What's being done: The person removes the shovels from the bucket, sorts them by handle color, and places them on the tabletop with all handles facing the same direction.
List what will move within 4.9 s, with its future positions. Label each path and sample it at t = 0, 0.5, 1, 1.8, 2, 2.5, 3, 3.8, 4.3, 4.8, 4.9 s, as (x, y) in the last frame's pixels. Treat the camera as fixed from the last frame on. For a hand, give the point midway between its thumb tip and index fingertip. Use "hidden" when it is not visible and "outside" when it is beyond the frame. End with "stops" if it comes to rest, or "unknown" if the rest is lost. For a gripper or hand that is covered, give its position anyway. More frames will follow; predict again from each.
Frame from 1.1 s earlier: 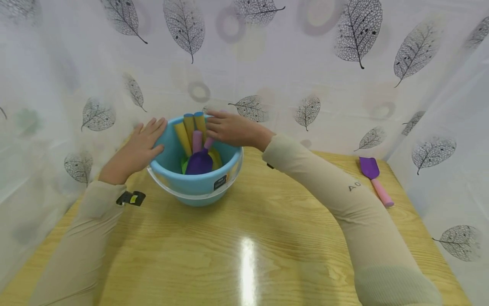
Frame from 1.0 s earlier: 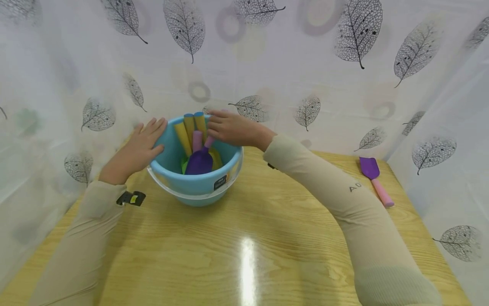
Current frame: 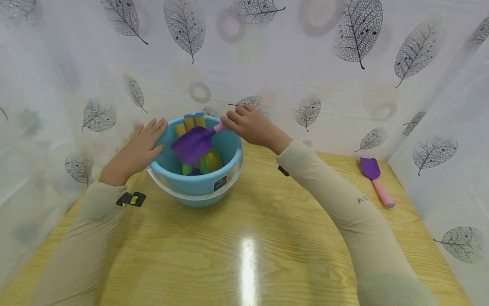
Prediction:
purple toy shovel with pink handle: (211, 133) (217, 125) (226, 123) (245, 120) (251, 118) (265, 113) (279, 114) (300, 121) (308, 125) (314, 131) (315, 131)
right hand: (227, 122) (234, 117) (245, 118) (264, 117) (269, 115) (283, 115) (296, 119) (316, 126) (323, 133) (328, 138) (329, 139)

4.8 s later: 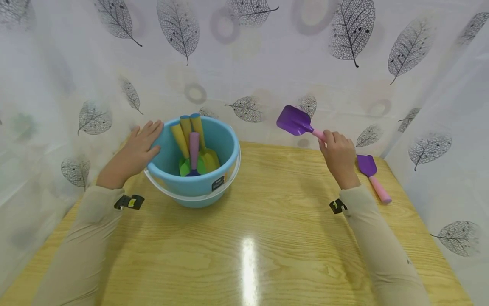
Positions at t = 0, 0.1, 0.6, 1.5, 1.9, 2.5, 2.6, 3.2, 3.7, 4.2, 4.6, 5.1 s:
purple toy shovel with pink handle: (309, 129) (310, 130) (316, 135) (332, 145) (338, 148) (342, 154) (343, 155) (345, 158) (349, 162) (352, 165) stops
right hand: (324, 136) (325, 137) (331, 142) (345, 153) (351, 157) (356, 162) (357, 162) (360, 166) (363, 172) stops

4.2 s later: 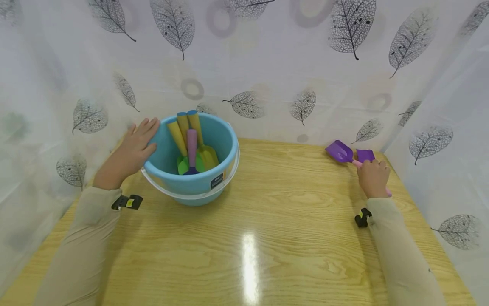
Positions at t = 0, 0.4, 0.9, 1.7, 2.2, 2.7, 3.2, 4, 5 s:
right hand: (365, 169) (364, 169) (364, 170) (363, 172) (360, 173) (357, 177) (355, 177) (354, 177) (338, 164)

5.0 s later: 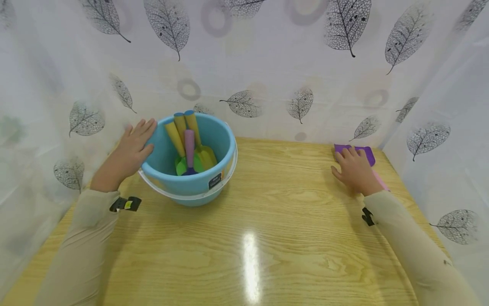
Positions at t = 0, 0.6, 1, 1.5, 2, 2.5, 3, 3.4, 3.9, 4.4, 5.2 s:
right hand: (336, 162) (303, 145) (283, 140) (256, 130) (223, 122) (194, 129) (185, 143) (184, 144) (184, 143) (182, 148) (185, 154)

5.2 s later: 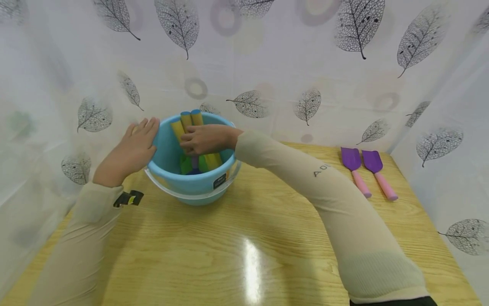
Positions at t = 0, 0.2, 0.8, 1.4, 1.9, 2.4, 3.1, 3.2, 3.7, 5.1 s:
purple toy shovel with pink handle: (196, 167) (196, 167) (194, 164) (194, 153) (198, 148) (196, 145) (200, 134) (201, 133) (209, 123) (255, 107)
right hand: (191, 153) (190, 153) (190, 149) (195, 132) (199, 128) (203, 126) (214, 116) (215, 116) (227, 112) (274, 109)

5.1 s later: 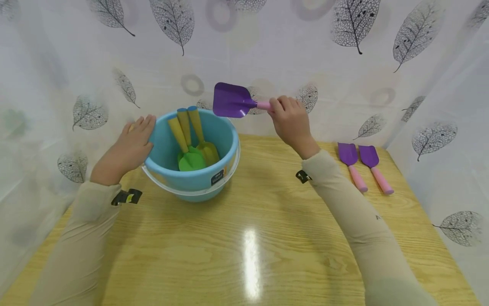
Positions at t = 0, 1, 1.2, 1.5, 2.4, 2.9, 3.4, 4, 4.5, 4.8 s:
purple toy shovel with pink handle: (251, 104) (299, 105) (306, 107) (313, 112) (327, 125) (331, 131) (334, 139) (335, 147) (334, 152) (334, 153)
right hand: (270, 106) (315, 112) (322, 116) (329, 122) (342, 135) (346, 143) (349, 148) (351, 155) (352, 159) (351, 160)

